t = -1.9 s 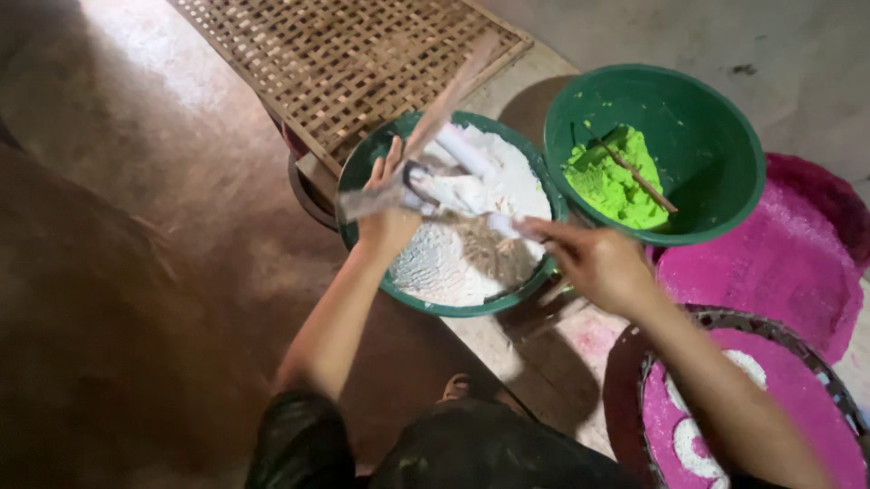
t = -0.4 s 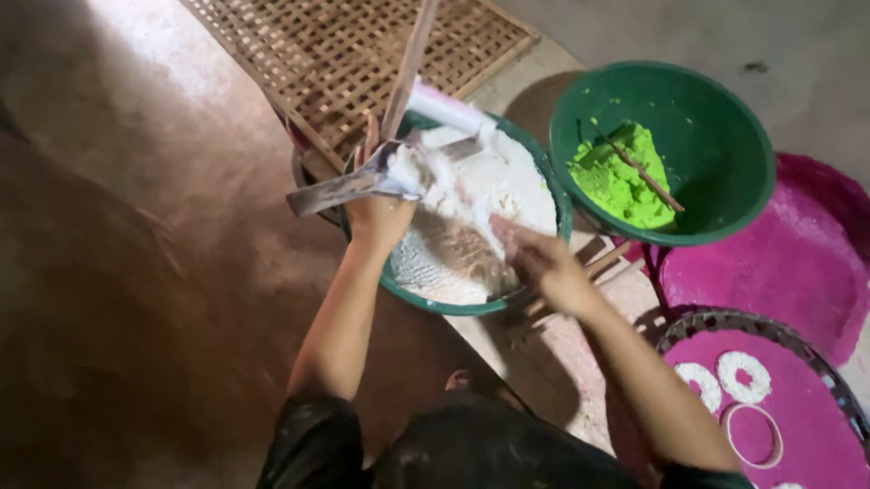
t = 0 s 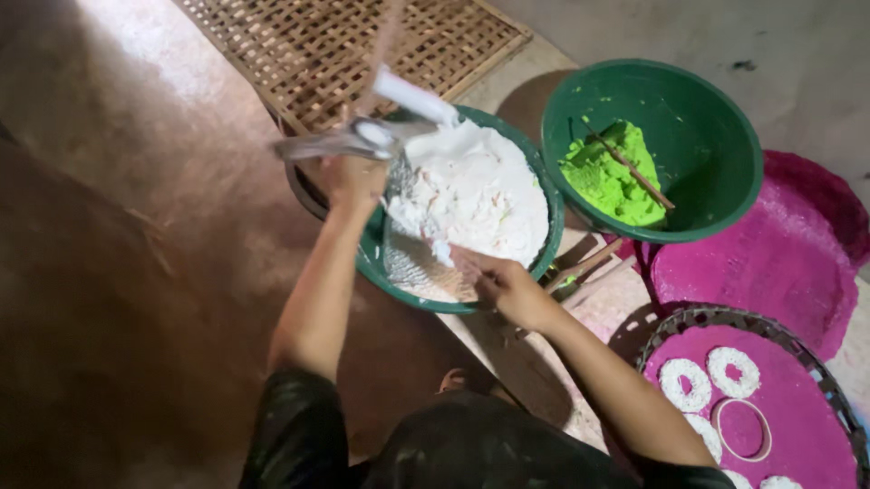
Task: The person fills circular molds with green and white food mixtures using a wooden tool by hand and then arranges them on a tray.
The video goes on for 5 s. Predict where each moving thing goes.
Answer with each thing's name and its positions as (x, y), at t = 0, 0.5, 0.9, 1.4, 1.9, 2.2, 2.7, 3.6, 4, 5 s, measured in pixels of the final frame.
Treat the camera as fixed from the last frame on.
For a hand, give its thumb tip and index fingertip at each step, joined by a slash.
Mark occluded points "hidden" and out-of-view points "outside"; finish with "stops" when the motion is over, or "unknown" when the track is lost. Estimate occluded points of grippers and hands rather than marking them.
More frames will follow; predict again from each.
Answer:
wooden press with brass barrel for white dough: (370, 139) (584, 305) (690, 431) outside outside outside (856, 466) (821, 430) (804, 423) outside
long wooden spatula for white dough: (459, 261) (447, 225) stops
thin white ring mold: (742, 429) (742, 429) (749, 430) (756, 431) (762, 432) (747, 423) (747, 423) (747, 423) (747, 423) (827, 441)
left hand: (389, 146)/(361, 123) (553, 352)/(587, 346) (656, 435)/(659, 416) outside (735, 431)/(762, 412) (813, 351)/outside (803, 327)/(834, 328) (765, 302)/(777, 318) (755, 289)/(770, 309) (772, 467)/(850, 414)
right hand: (472, 276)/(455, 251) (750, 290)/(769, 198) outside outside outside outside outside outside (838, 470)/outside outside

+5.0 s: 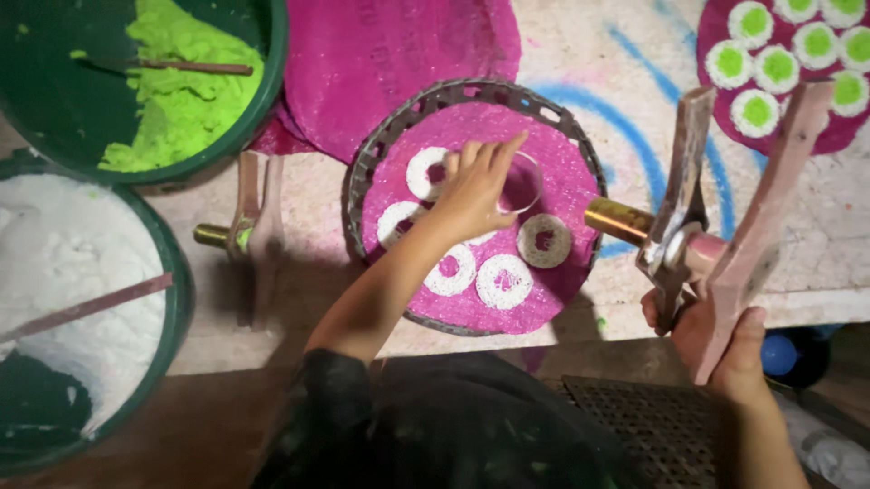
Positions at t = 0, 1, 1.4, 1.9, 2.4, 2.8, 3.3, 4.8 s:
wooden press with brass barrel for white dough: (693, 249) (546, 154) (545, 153) (525, 152) (622, 120) (699, 172) (695, 187) (481, 102)
thin white ring mold: (513, 182) (514, 182) (514, 182) (514, 182) (514, 182) (526, 184) (485, 143) (481, 144)
left hand: (514, 223)/(520, 131) (431, 72)/(454, 83) (441, 91)/(455, 103) (422, 72)/(436, 84) (517, 85)/(531, 89) (529, 217)/(522, 131) (486, 183)/(490, 169) (394, 28)/(403, 51)
right hand: (774, 313)/(676, 251) (598, 161)/(604, 217) (586, 162)/(600, 208) (564, 165)/(576, 206) (669, 147)/(662, 187) (764, 223)/(675, 205) (750, 236)/(661, 222) (518, 107)/(536, 139)

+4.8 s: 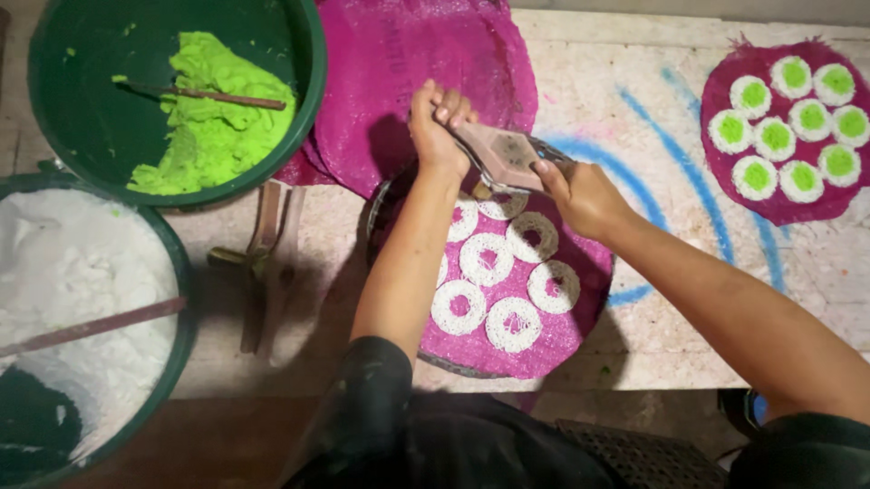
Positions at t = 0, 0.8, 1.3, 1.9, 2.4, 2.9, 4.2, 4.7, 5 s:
wooden press with brass barrel for white dough: (503, 156) (707, 211) (783, 327) (748, 295) (701, 282) (730, 327) outside outside outside
long wooden spatula for white dough: (84, 329) (84, 329) (84, 329) (84, 329) (84, 329) (84, 329) (84, 329) (117, 303) (118, 306)
thin white ring mold: (500, 194) (501, 197) (591, 230) (583, 248) (583, 248) (583, 248) hidden hidden hidden
round woven tray with pink liner: (492, 258) (492, 258) (492, 258) (494, 269) (476, 260) (487, 269) (321, 378) stops
left hand: (428, 84)/(434, 105) (506, 229)/(503, 152) (593, 263)/(615, 186) (405, 290)/(348, 272) (371, 311)/(366, 288) (368, 263)/(360, 244) outside outside outside
right hand: (538, 164)/(552, 193) (750, 261)/(679, 265) (786, 376)/(737, 350) (689, 328)/(719, 306) (634, 308)/(676, 283) (671, 351)/(687, 327) outside (55, 365)/(26, 360) (7, 403)/(2, 394)

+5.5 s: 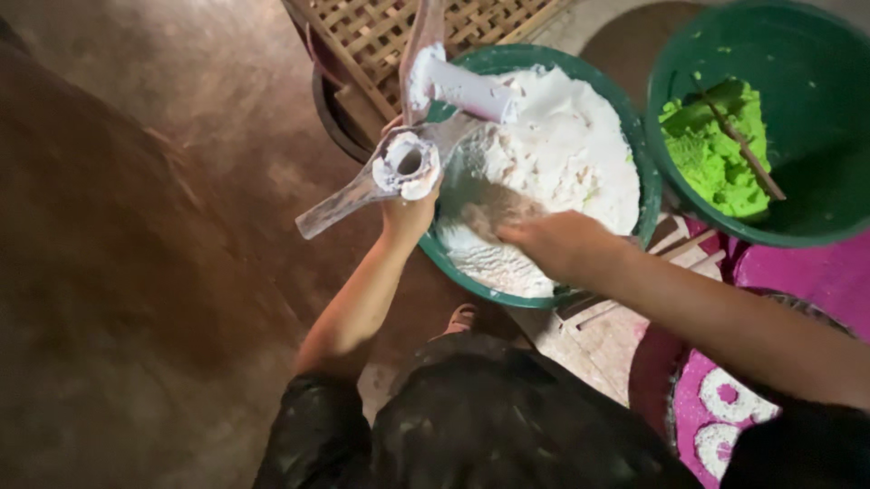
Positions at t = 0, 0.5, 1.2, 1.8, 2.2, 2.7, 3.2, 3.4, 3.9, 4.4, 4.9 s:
wooden press with brass barrel for white dough: (411, 160) (496, 193) (479, 172) (483, 145) (478, 126) (480, 143) (498, 178) (496, 184) (499, 180) (474, 139) (486, 137)
long wooden spatula for white dough: (551, 244) (714, 133) (684, 205) (612, 180) (585, 223) (592, 225) (636, 234) (674, 227) (700, 231) (599, 206) (568, 208)
left hand: (439, 160)/(420, 132) (516, 200)/(519, 163) (491, 186)/(491, 151) (504, 157)/(488, 110) (496, 148)/(488, 99) (501, 148)/(490, 104) (507, 185)/(509, 155) (497, 188)/(504, 147) (500, 190)/(509, 132) (495, 152)/(492, 110) (501, 156)/(496, 118)
right hand: (535, 259)/(503, 238) (673, 173)/(668, 174) (653, 218)/(640, 210) (625, 196)/(606, 145) (590, 235)/(585, 203) (601, 231)/(584, 200) (615, 238)/(600, 214) (642, 232)/(631, 221) (661, 233)/(650, 222) (619, 215)/(607, 176) (576, 217)/(574, 181)

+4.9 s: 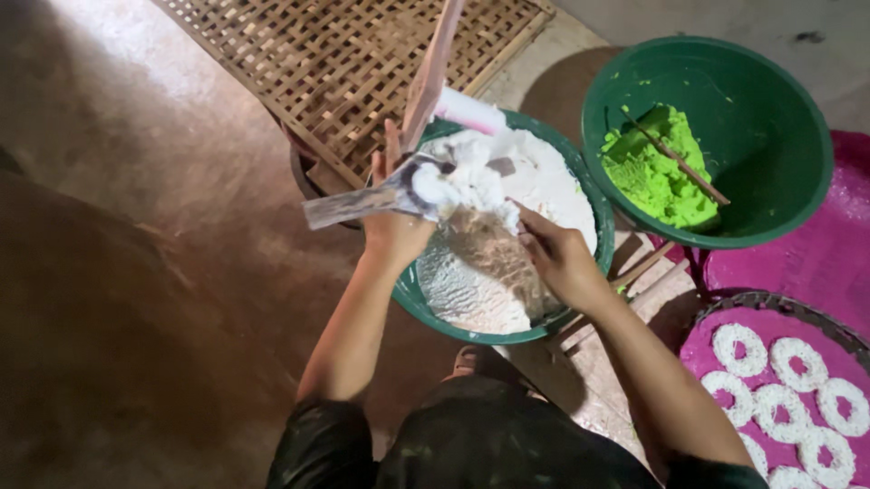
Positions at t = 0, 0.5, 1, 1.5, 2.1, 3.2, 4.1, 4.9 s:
wooden press with brass barrel for white dough: (424, 183) (394, 136) (672, 375) outside outside outside outside (790, 462)
long wooden spatula for white dough: (523, 228) (484, 265) (451, 282) stops
thin white ring mold: hidden outside outside outside outside outside (705, 450) (733, 454)
round woven tray with pink liner: (780, 401) (780, 401) (780, 401) (780, 401) (766, 429) (791, 430) stops
left hand: (441, 197)/(429, 166) (413, 161)/(413, 158) (619, 393)/(646, 354) outside (676, 447)/(643, 389) (714, 423)/(696, 390) (691, 430)/(684, 419) (708, 347)/(729, 350)
right hand: (519, 240)/(511, 207) (503, 273)/(501, 218) outside outside outside outside outside outside

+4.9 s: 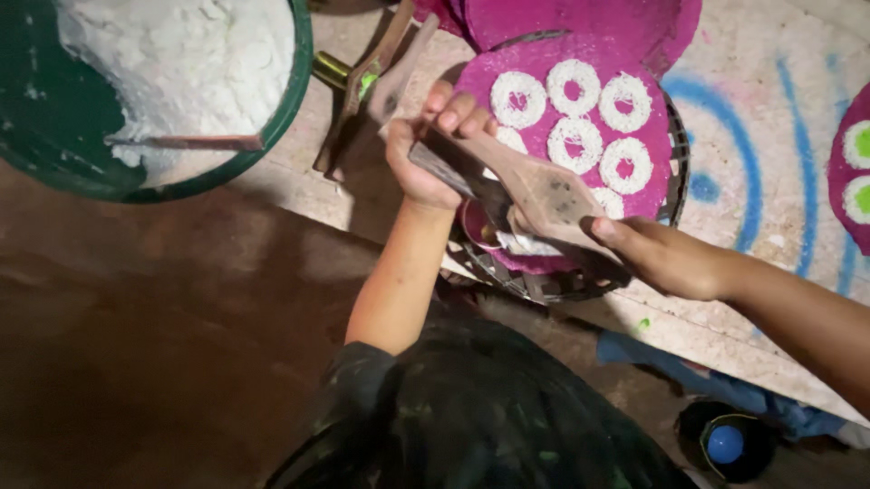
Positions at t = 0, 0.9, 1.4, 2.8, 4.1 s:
wooden press with brass barrel for white dough: (533, 206) (510, 188) (614, 225) outside outside
thin white ring mold: (485, 223) (485, 223) (486, 219) (393, 196) hidden
wooden press with brass barrel for green dough: (370, 87) (370, 87) (370, 87) (373, 86) (557, 125)
left hand: (398, 112)/(432, 106) (384, 88)/(421, 102) (494, 211)/(467, 161) (395, 123)/(351, 62) outside
right hand: (594, 219)/(606, 259) (554, 216)/(552, 221) (679, 257)/(640, 277) outside (603, 144)/(586, 213)

